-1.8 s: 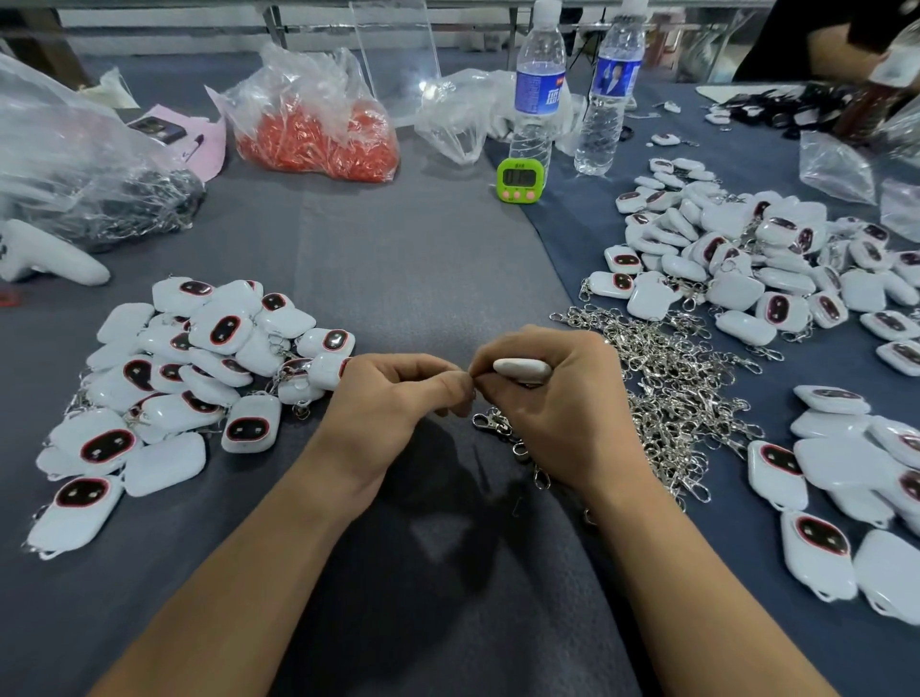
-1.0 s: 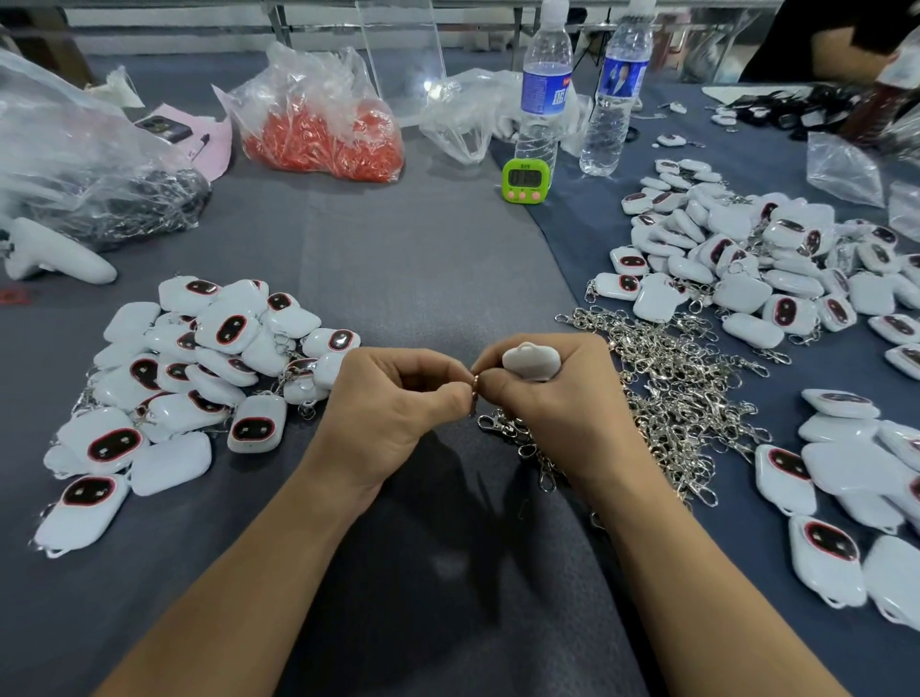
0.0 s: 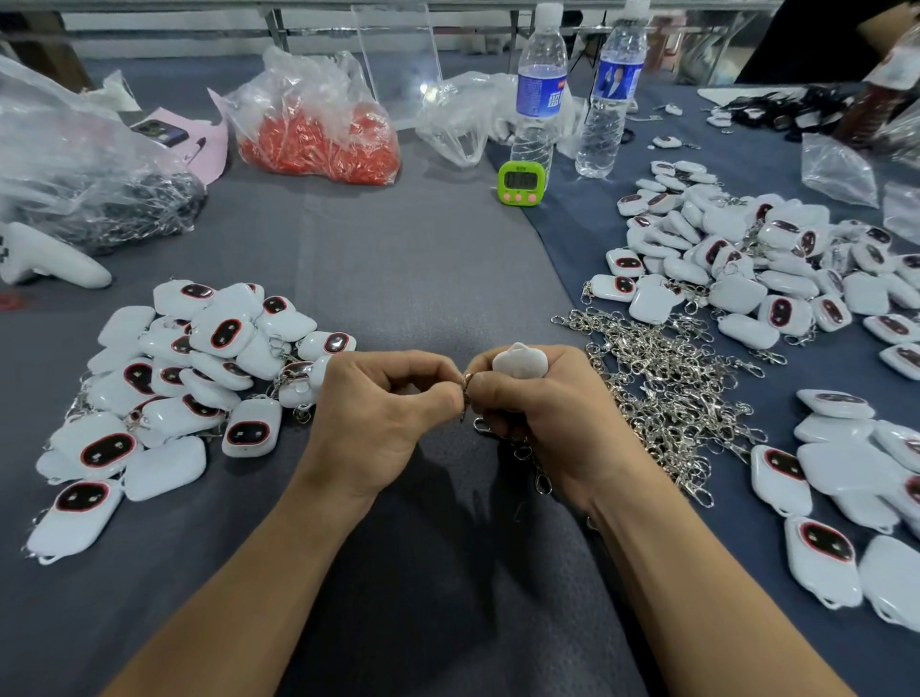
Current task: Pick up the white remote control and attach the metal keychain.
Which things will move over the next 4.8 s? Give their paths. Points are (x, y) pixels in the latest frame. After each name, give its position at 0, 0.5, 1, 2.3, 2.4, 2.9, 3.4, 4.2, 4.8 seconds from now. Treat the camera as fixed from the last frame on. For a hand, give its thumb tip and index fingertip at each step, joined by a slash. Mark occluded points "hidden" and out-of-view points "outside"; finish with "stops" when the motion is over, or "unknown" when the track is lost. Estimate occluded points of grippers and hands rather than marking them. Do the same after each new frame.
white remote control: (519, 362) (503, 362) (483, 392) (485, 382) (485, 375) (487, 382) (492, 372) (480, 372) (365, 345)
metal keychain clasp: (466, 388) (459, 408) (452, 389) (455, 387) (452, 375) (458, 396) (461, 384) (450, 388) (337, 329)
left hand: (461, 391)/(472, 382) (455, 425)/(451, 421) (458, 418)/(462, 407) (459, 394)/(452, 391) (466, 384)/(471, 378) (456, 399)/(445, 411) (463, 386)/(460, 408) (441, 407)/(432, 427) (326, 333)/(335, 342)
right hand: (465, 395)/(465, 392) (487, 366)/(490, 356) (479, 392)/(480, 373) (488, 375)/(487, 361) (488, 369)/(485, 358) (486, 372)/(484, 359) (491, 361)/(487, 346) (484, 360)/(474, 349) (472, 366)/(472, 347)

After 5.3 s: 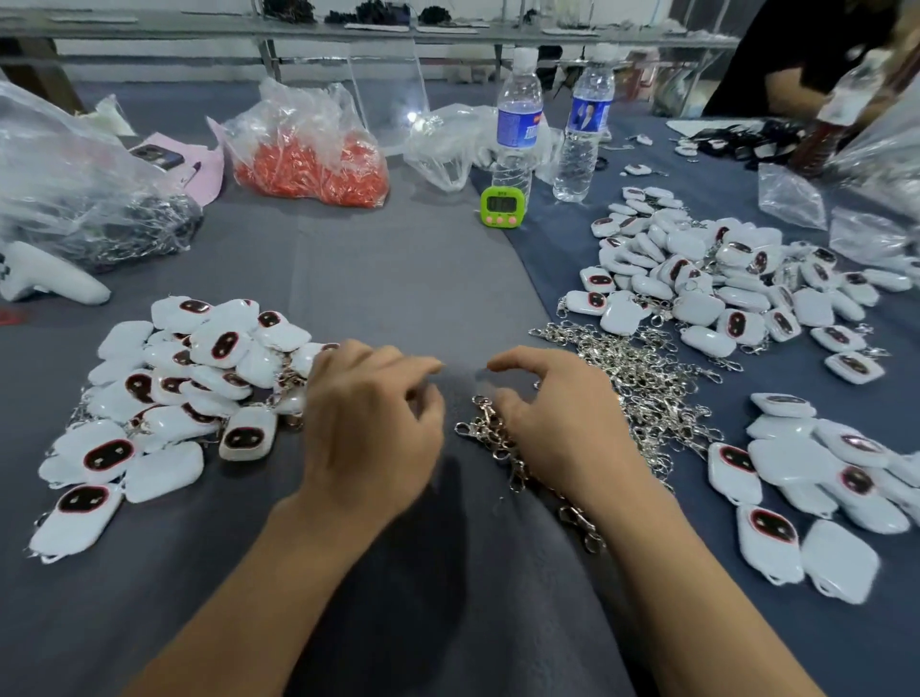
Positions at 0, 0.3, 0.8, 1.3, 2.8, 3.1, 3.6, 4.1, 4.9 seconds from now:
bunch of white remote controls: (805, 481) (805, 481) (811, 471) (631, 372) (510, 329) stops
white remote control: hidden hidden hidden hidden (538, 340) (458, 364) (503, 343) (489, 362) (489, 365)
metal keychain clasp: hidden hidden hidden hidden hidden hidden (463, 398) (447, 365) (421, 329)
left hand: (421, 386)/(430, 370) (718, 479)/(685, 404) (812, 499)/(797, 415) (620, 410)/(653, 345) (426, 377)/(460, 339) (458, 402)/(461, 396) (472, 398)/(466, 397) (442, 370)/(446, 346) (419, 334)/(424, 325)
right hand: (495, 387)/(486, 365) (769, 428)/(797, 384) (822, 449)/(802, 421) (627, 383)/(605, 355) (542, 328)/(536, 305) (447, 393)/(421, 343) (498, 347)/(482, 324) (448, 376)/(454, 364) (470, 371)/(455, 363)

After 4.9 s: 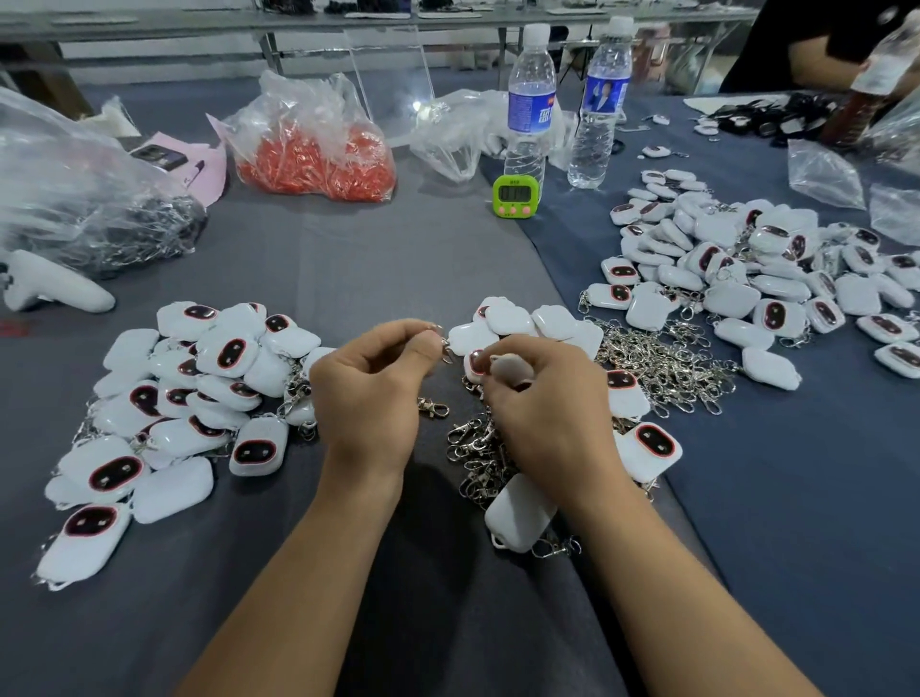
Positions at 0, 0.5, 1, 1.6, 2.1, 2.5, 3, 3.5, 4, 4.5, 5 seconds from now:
white remote control: (510, 369) (516, 372) (520, 371) (508, 379) (508, 379) (514, 363) (489, 384) (488, 393) (502, 370) (499, 359) (499, 355)
metal keychain clasp: (437, 333) (442, 378) (469, 372) (465, 382) (471, 391) (467, 400) (463, 410) (462, 414) (476, 383) (470, 366) (471, 366)
left hand: (434, 338)/(439, 329) (443, 352)/(446, 361) (461, 375)/(471, 365) (457, 383)/(465, 388) (465, 404)/(477, 405) (443, 407)/(438, 409) (465, 410)/(469, 401) (469, 407)/(462, 407) (481, 385)/(485, 378) (480, 373)/(489, 360) (477, 369)/(487, 371)
right hand: (490, 375)/(473, 367) (509, 377)/(479, 372) (471, 374)/(472, 374) (471, 389)/(463, 394) (482, 390)/(464, 392) (502, 375)/(510, 358) (481, 391)/(486, 365) (481, 399)/(479, 376) (503, 371)/(498, 351) (499, 360)/(492, 338) (502, 356)/(493, 331)

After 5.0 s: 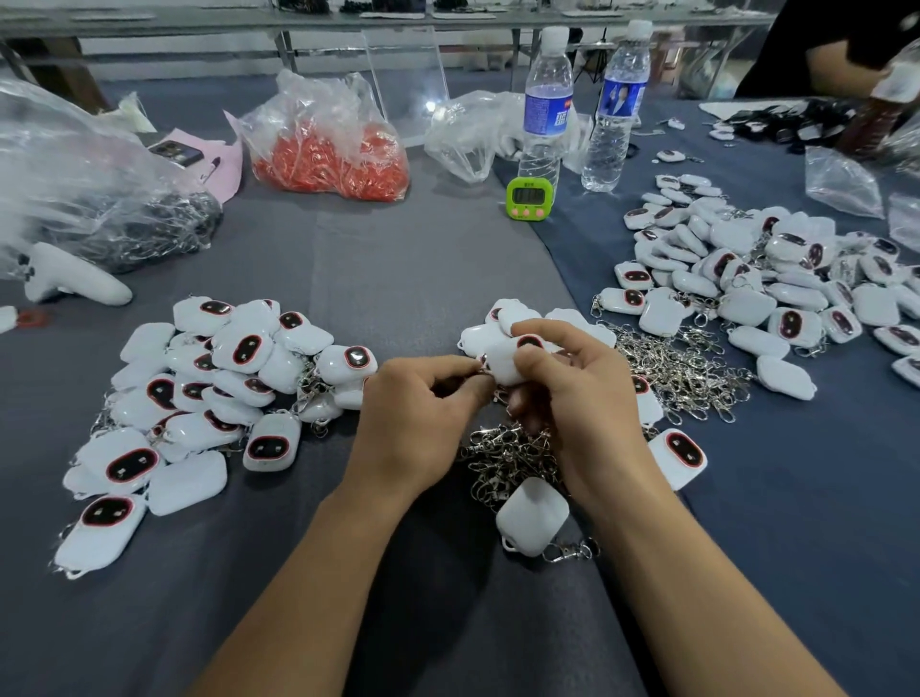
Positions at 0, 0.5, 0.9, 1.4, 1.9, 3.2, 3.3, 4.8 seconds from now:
white remote control: (513, 358) (505, 368) (517, 359) (513, 358) (419, 377) (404, 368) stops
metal keychain clasp: (484, 368) (477, 388) (486, 365) (482, 367) (378, 366) hidden hidden hidden
white remote control: hidden hidden hidden hidden hidden (502, 368) (526, 358) (526, 373)
metal keychain clasp: hidden hidden hidden hidden hidden (501, 419) (489, 402) (486, 377)
left hand: (491, 371)/(501, 373) (471, 401)/(467, 416) (497, 373)/(511, 377) (500, 376)/(509, 389) (381, 357)/(395, 363) (496, 408)/(507, 408) (487, 398)/(498, 405) (478, 383)/(479, 362)
right hand: (515, 359)/(507, 333) (497, 370)/(487, 349) (520, 356)/(509, 331) (521, 356)/(508, 331) (570, 368)/(544, 353) (515, 357)/(490, 322) (544, 349)/(518, 329) (489, 391)/(488, 375)

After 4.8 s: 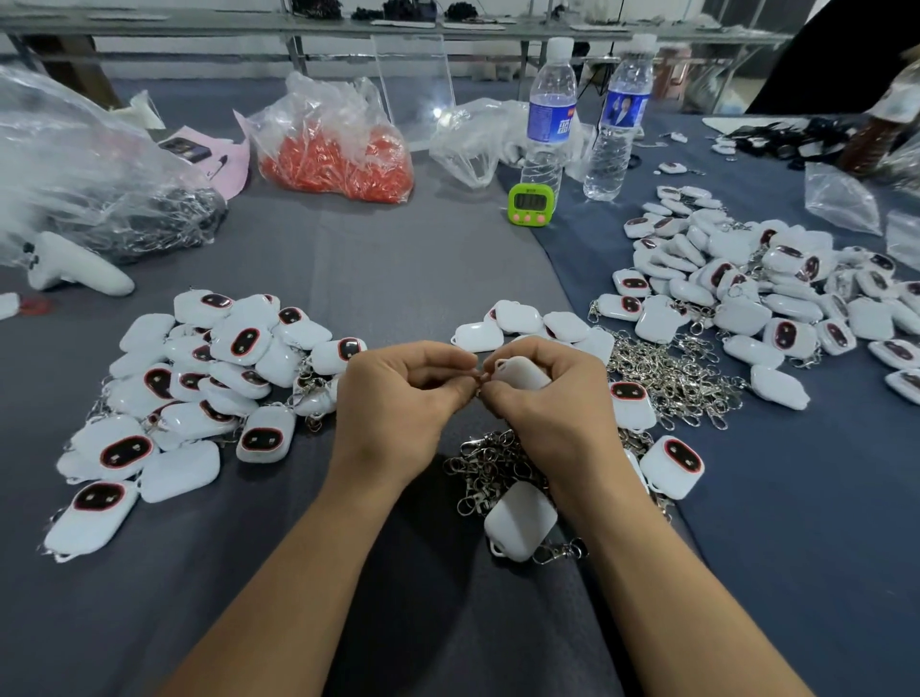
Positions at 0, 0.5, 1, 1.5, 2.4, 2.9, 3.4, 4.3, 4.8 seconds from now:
white remote control: (520, 374) (518, 375) (513, 381) (542, 369) (527, 372) (501, 389) (504, 397) (521, 371) (515, 367)
metal keychain clasp: (480, 377) (475, 372) (474, 380) (484, 375) (480, 398) (478, 410) (480, 419) (497, 380) (492, 375)
left hand: (473, 382)/(474, 362) (469, 376)/(472, 359) (475, 373)/(478, 369) (474, 370)/(477, 357) (464, 410)/(458, 411) (479, 413)/(490, 403) (479, 412)/(476, 412) (512, 387)/(502, 380) (493, 377)/(499, 370)
right hand: (484, 391)/(482, 374) (475, 388)/(470, 371) (480, 385)/(474, 382) (490, 369)/(489, 359) (508, 377)/(516, 365) (501, 396)/(485, 376) (507, 404)/(485, 383) (521, 376)/(501, 358) (513, 372)/(499, 350)

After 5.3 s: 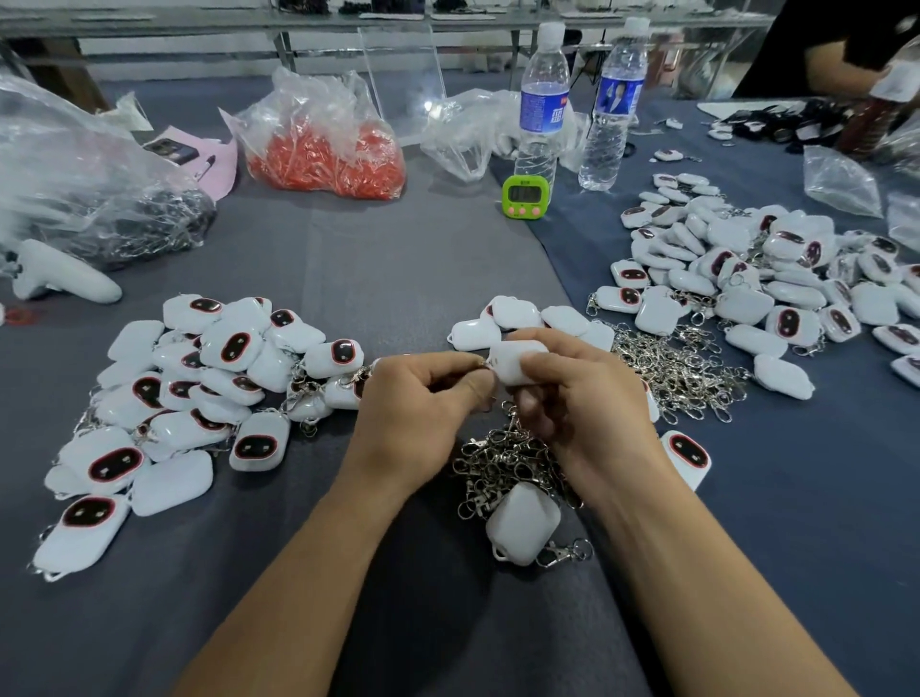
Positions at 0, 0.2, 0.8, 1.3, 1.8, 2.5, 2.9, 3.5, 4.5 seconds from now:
white remote control: (517, 361) (518, 360) (519, 361) (501, 356) (350, 363) (326, 370) (311, 374) stops
metal keychain clasp: (489, 368) (491, 364) (495, 370) (466, 359) hidden hidden hidden hidden hidden
white remote control: hidden hidden hidden hidden (563, 354) (559, 359) (552, 336) (533, 361) (537, 369)
metal keychain clasp: hidden hidden hidden hidden hidden hidden (521, 438) (482, 372) (485, 374)
left hand: (492, 371)/(508, 364) (492, 364)/(508, 361) (501, 370)/(513, 372) (457, 359)/(466, 354) (293, 355)/(308, 330) (388, 382)/(402, 366) (517, 431)/(523, 421) (472, 373)/(480, 368) (480, 372)/(485, 363)
right hand: (514, 367)/(503, 343) (515, 364)/(505, 335) (520, 368)/(506, 338) (529, 346)/(513, 330) (592, 361)/(569, 350) (571, 359)/(560, 337) (587, 330)/(554, 330) (492, 388)/(509, 337) (484, 373)/(489, 373)

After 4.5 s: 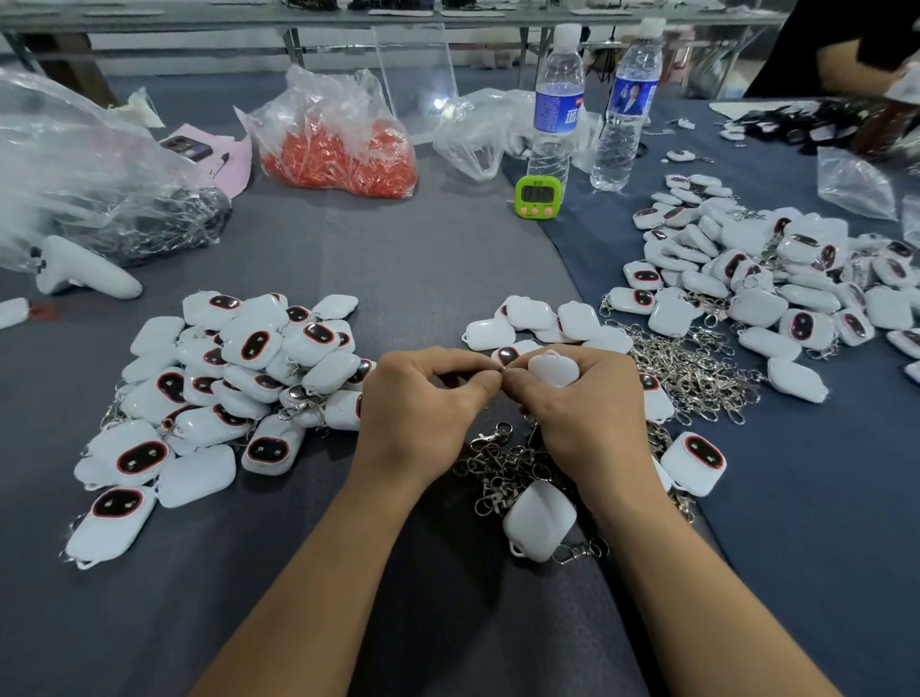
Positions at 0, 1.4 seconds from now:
metal keychain clasp: (502, 374) (500, 393)

